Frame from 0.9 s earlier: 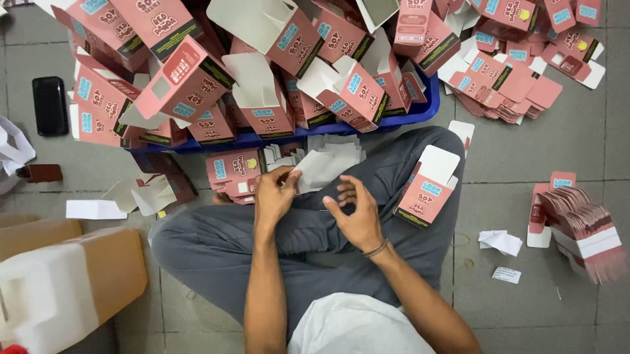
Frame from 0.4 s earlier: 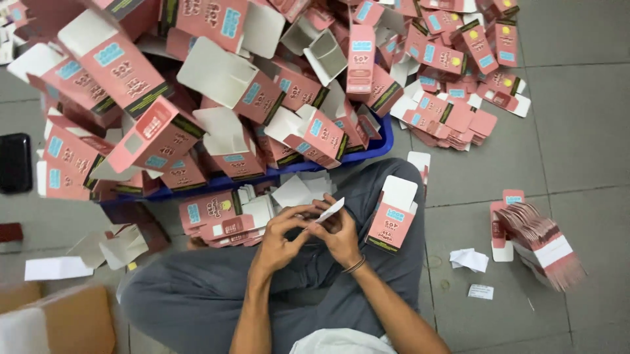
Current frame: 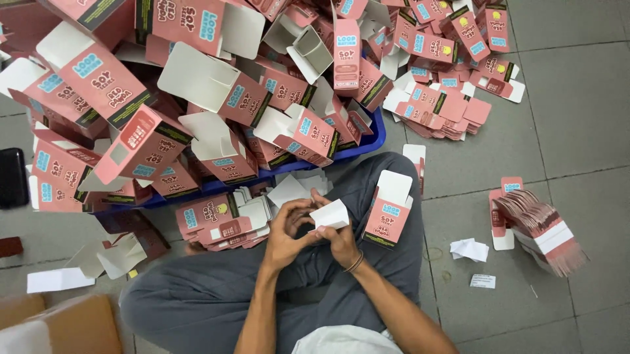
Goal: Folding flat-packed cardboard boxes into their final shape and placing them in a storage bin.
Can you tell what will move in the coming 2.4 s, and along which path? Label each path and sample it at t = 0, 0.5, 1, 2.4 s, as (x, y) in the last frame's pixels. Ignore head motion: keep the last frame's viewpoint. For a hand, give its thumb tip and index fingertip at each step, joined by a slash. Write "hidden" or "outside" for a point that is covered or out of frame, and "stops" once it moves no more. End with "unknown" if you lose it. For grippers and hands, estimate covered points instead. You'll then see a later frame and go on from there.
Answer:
white cardboard insert: (330, 215) (299, 206) (279, 219) (294, 225)
pink carton with open white flap: (388, 212) (388, 212) (388, 212) (306, 233)
left hand: (323, 233)/(308, 205) (296, 223)/(283, 192) (273, 230)/(262, 197) (302, 242)/(288, 213)
right hand: (316, 225)/(315, 193) (309, 243)/(328, 195) (394, 220)/(435, 207) (295, 251)/(305, 221)

